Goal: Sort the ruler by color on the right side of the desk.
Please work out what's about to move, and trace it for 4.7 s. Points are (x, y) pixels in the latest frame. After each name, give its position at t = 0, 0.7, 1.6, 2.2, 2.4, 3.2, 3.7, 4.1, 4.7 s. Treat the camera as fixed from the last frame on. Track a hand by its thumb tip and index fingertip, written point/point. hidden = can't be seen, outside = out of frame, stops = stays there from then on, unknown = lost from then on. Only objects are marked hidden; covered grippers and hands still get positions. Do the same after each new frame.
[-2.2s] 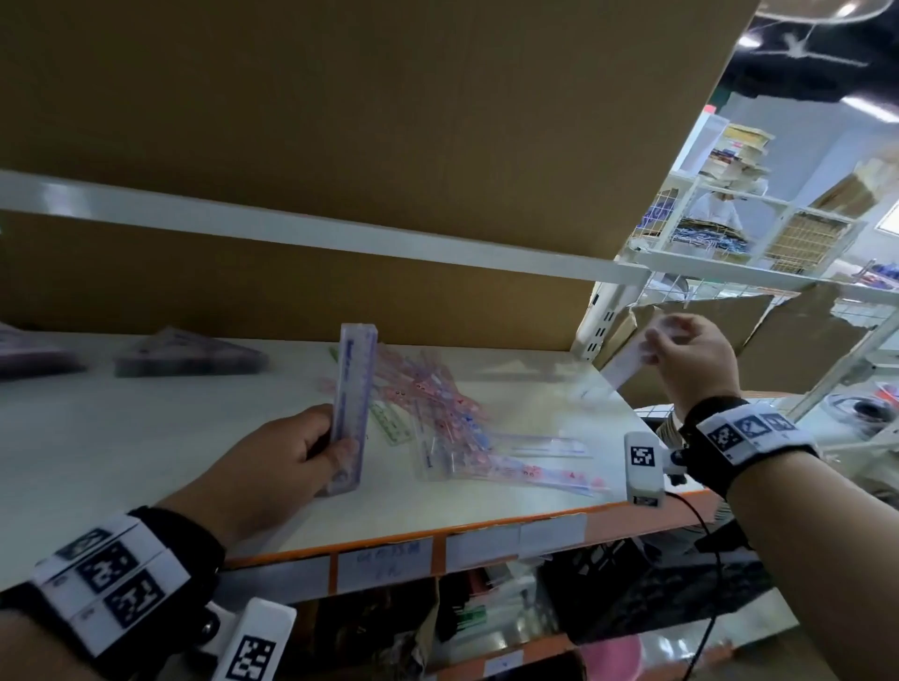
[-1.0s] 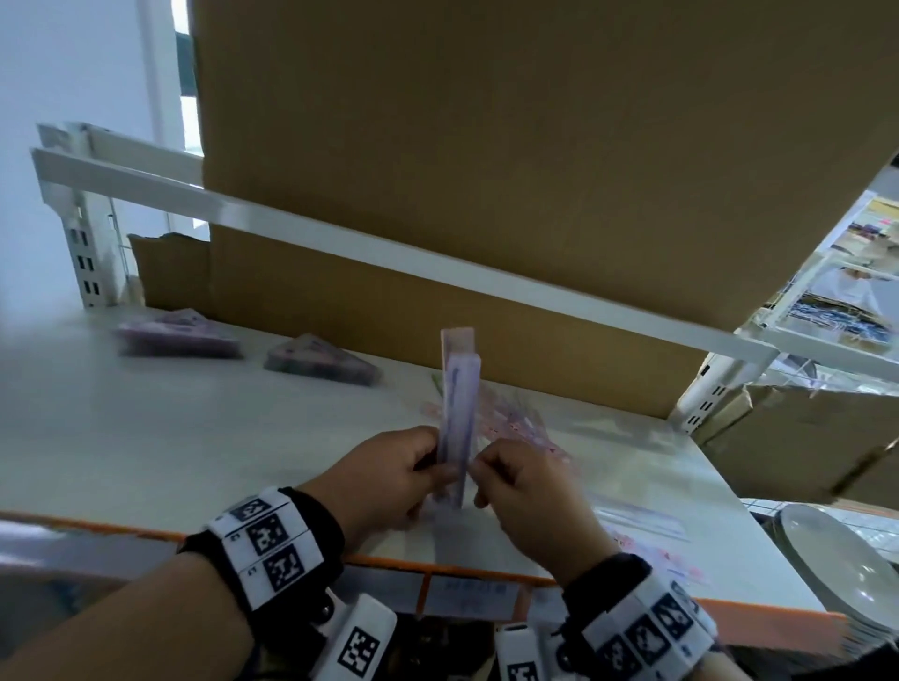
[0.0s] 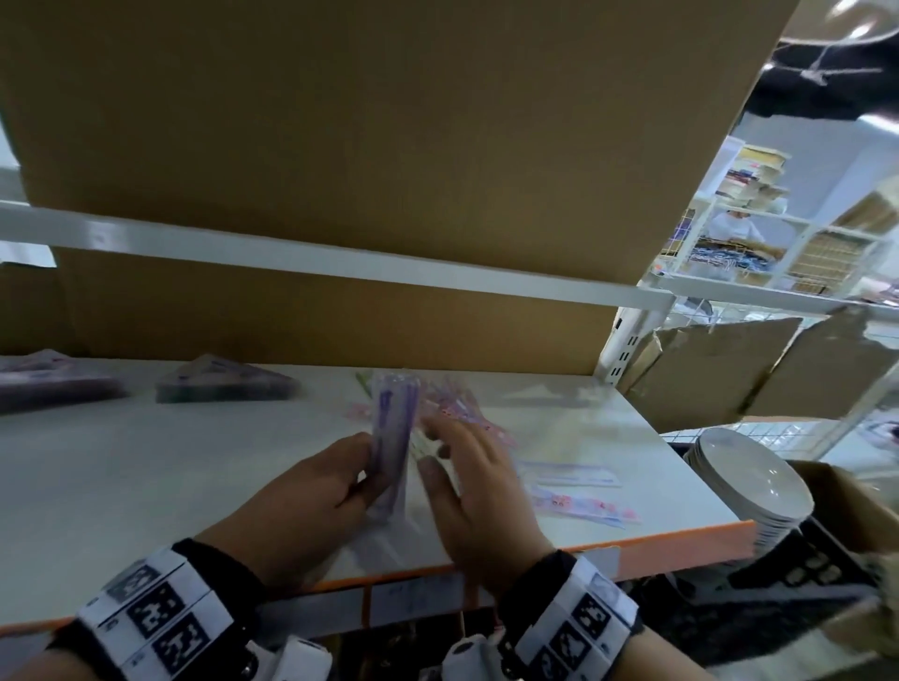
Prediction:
stack of purple rulers: (392, 442) (391, 444) (388, 438) (384, 436) (392, 429) (377, 431) (375, 430) stops
translucent purple ruler: (566, 475) (553, 474) (457, 471) (409, 422) hidden hidden hidden hidden hidden
left hand: (395, 467)/(385, 470) (389, 469)/(375, 474) (390, 462)/(372, 476) (390, 460)/(370, 474) (388, 462)/(367, 474) (380, 450)/(378, 458) (378, 447)/(353, 473) (377, 446)/(356, 468) (376, 441)/(376, 450)
right hand: (424, 462)/(419, 422) (551, 481)/(541, 470) (467, 426)/(446, 411) (408, 465)/(418, 479) (393, 476)/(405, 484) (430, 473)/(426, 440) (497, 468)/(504, 476) (477, 481)/(459, 459) (506, 441)/(498, 419)

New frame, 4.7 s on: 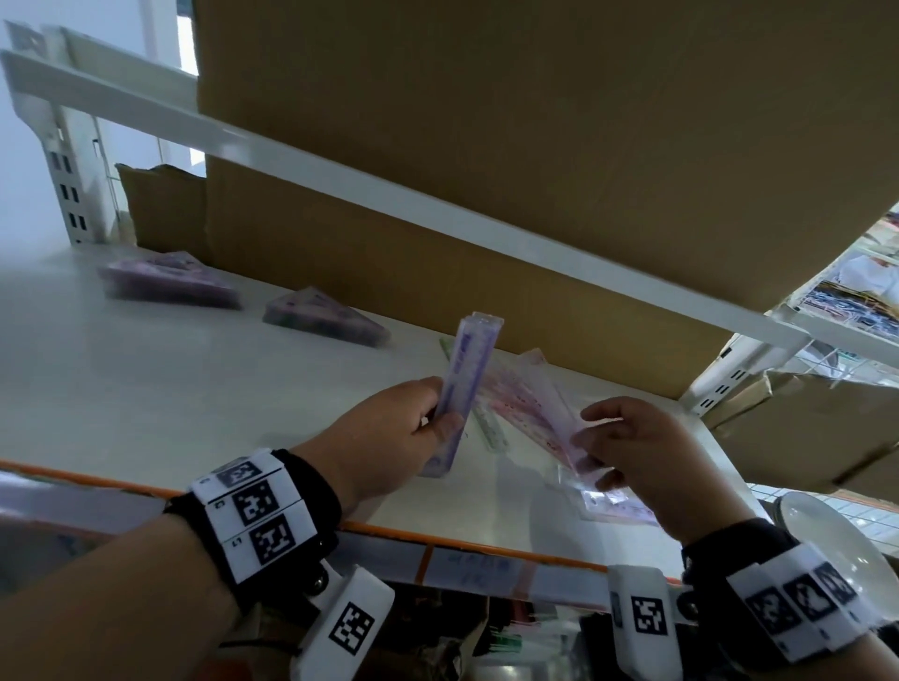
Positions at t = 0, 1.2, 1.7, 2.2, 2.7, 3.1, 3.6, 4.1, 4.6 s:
pink patterned ruler: hidden hidden hidden (546, 399) (528, 382) (567, 396) (605, 410) hidden hidden
left hand: (465, 408)/(460, 417) (462, 413)/(472, 409) (463, 423)/(486, 392) (462, 434)/(460, 433) (464, 426)/(464, 422) stops
right hand: (588, 443)/(584, 419) (465, 425)/(487, 355) (453, 433)/(473, 363) (540, 415)/(564, 378) (561, 435)/(564, 450) (605, 437)/(603, 434) (656, 427)/(644, 434) (653, 433)/(652, 427) (624, 470)/(638, 459)

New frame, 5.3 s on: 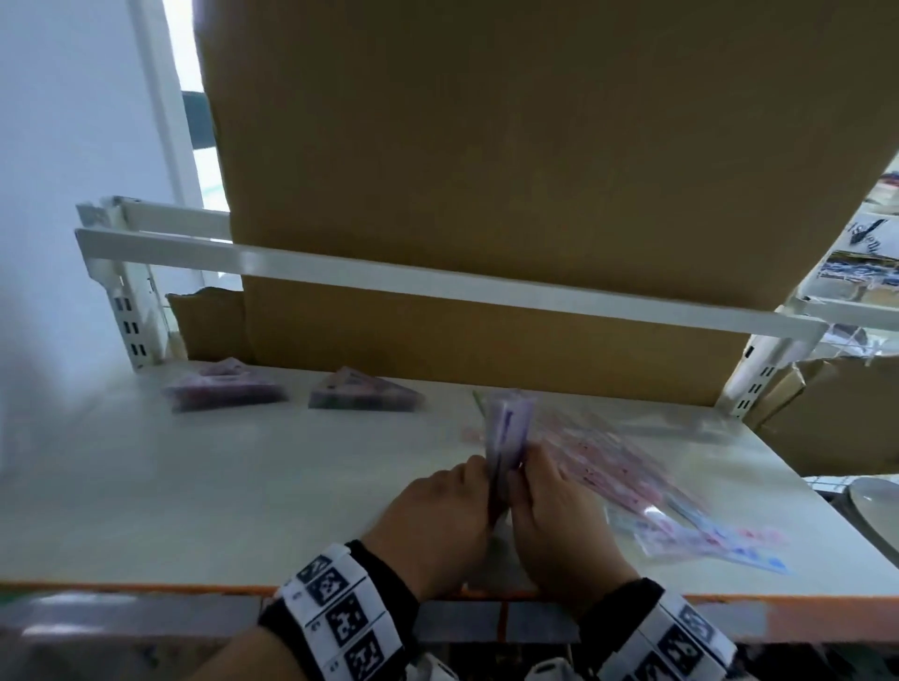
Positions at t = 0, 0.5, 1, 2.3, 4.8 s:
stack of purple rulers: (504, 452) (448, 454) (440, 432) (397, 486) (474, 440)
left hand: (497, 498)/(485, 483) (450, 486)/(438, 471) (444, 480)/(432, 480) (342, 505)/(337, 489) (472, 482)/(444, 475)
right hand: (503, 474)/(507, 479) (466, 508)/(459, 491) (452, 461)/(440, 463) (441, 456)/(430, 423) (454, 411)/(457, 405)

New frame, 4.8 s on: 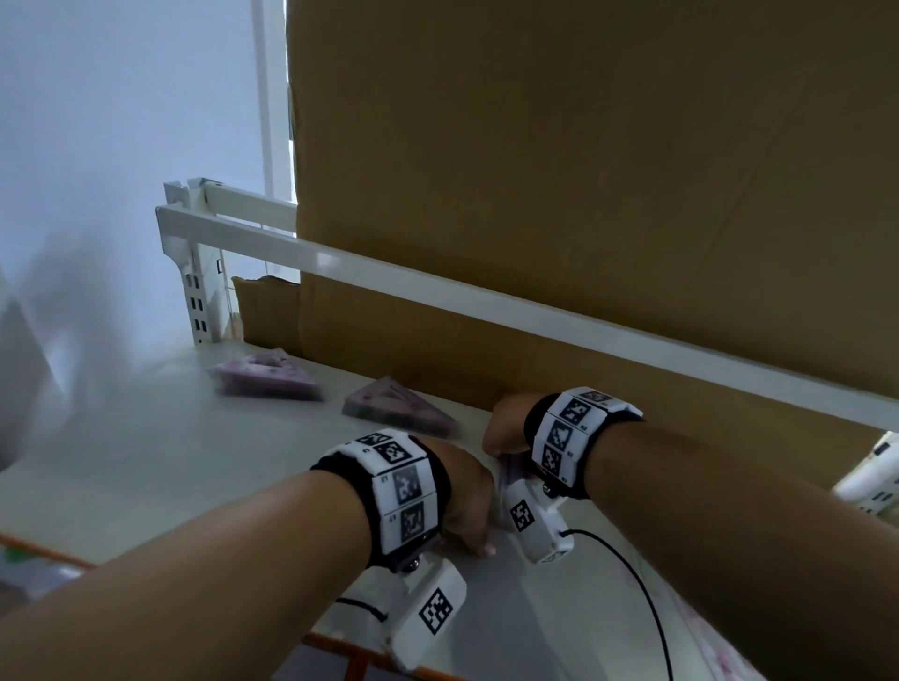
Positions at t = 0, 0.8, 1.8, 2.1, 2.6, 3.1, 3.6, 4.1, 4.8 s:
clear green ruler: (641, 517) (641, 517) (641, 517) (641, 517) (655, 496) (644, 517) (703, 527) (705, 498) (653, 501)
pink patterned ruler: hidden hidden hidden hidden hidden hidden hidden (777, 581) (835, 567)
left hand: (495, 542)/(466, 522) (592, 668)/(556, 625) outside (701, 604)/(648, 601) (670, 557)/(647, 560) (650, 532)/(616, 547) (682, 544)/(692, 544) (697, 527)/(682, 539) (656, 532)/(617, 534)
right hand: (492, 448)/(497, 440) (780, 613)/(795, 578) (815, 662)/(825, 629) (862, 674)/(868, 650) (829, 498)/(831, 515) (779, 528)/(775, 530) (791, 532)/(806, 559) (748, 596)/(767, 573) (831, 540)/(810, 575)

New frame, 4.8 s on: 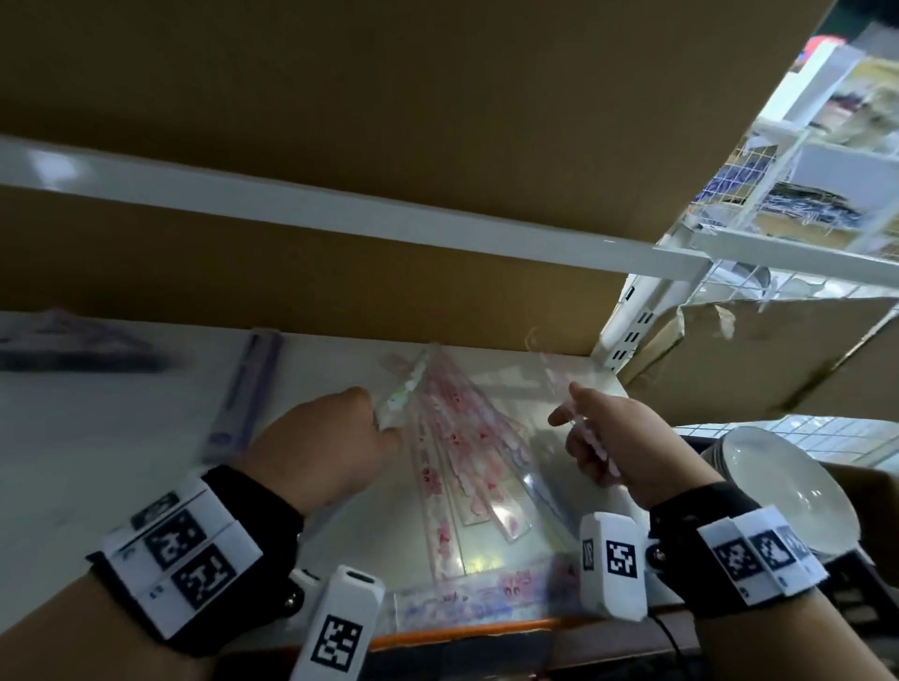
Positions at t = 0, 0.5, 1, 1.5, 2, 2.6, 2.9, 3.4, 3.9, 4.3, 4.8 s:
pink patterned ruler: (573, 410) (435, 376) (423, 431) (431, 444) (431, 438) (427, 401) (444, 393) (405, 392) (397, 404) (368, 406) (381, 429)
pink patterned ruler: hidden hidden hidden (523, 445) (520, 390) (432, 399) hidden hidden hidden hidden hidden
pink patterned ruler: hidden hidden hidden hidden hidden hidden hidden hidden hidden (462, 447) (488, 448)
left hand: (401, 421)/(358, 434) (434, 372)/(432, 392) (432, 398)/(428, 436) (443, 419)/(437, 457) (436, 401)/(434, 448) (423, 392)/(447, 422) (426, 379)/(442, 430) (401, 416)/(392, 431) (393, 432)/(384, 453) (372, 412)/(374, 431) (381, 426)/(380, 452)
right hand: (571, 386)/(555, 422) (446, 379)/(460, 420) (501, 437)/(540, 453) (530, 435)/(535, 446) (551, 446)/(549, 454) (442, 510)/(468, 485) (451, 485)/(460, 477) (486, 431)/(494, 427) (426, 418)/(419, 398) (457, 488)/(477, 465) (511, 472)/(523, 510)

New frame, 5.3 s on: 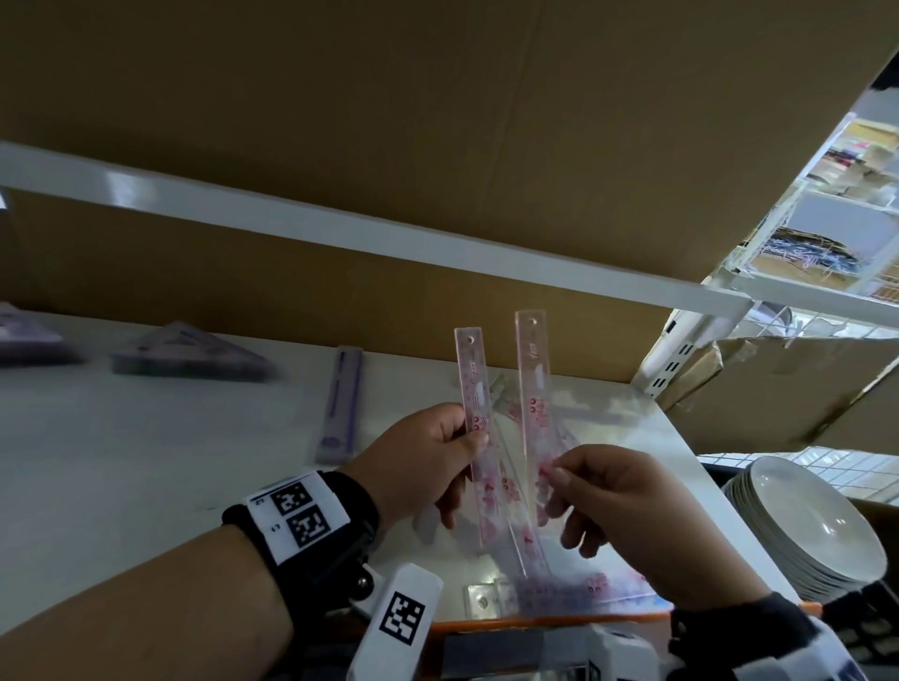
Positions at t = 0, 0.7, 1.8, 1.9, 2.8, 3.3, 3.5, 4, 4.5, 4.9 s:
pink patterned ruler: (480, 433) (482, 421) (473, 437) (472, 436) (471, 419) (449, 413) (432, 418) (441, 434) stops
pink patterned ruler: hidden (557, 464) (564, 454) (559, 424) (481, 402) hidden hidden hidden hidden hidden
pink patterned ruler: hidden hidden hidden hidden hidden hidden (551, 452) (543, 447) (562, 431) (492, 417)
left hand: (482, 434)/(477, 458) (486, 424)/(490, 442) (478, 430)/(476, 454) (477, 428)/(471, 454) (479, 439)/(473, 455) (454, 443)/(457, 449) (438, 435)/(442, 445) (444, 445)/(450, 456) (444, 446)/(460, 452) (449, 444)/(460, 453)
right hand: (549, 474)/(545, 492) (559, 442)/(580, 476) (565, 470)/(595, 472) (555, 460)/(588, 474) (474, 460)/(472, 437) (530, 429)/(538, 426) (551, 460)/(593, 463) (532, 468)/(556, 472) (563, 435)/(563, 446) (505, 457)/(488, 460)

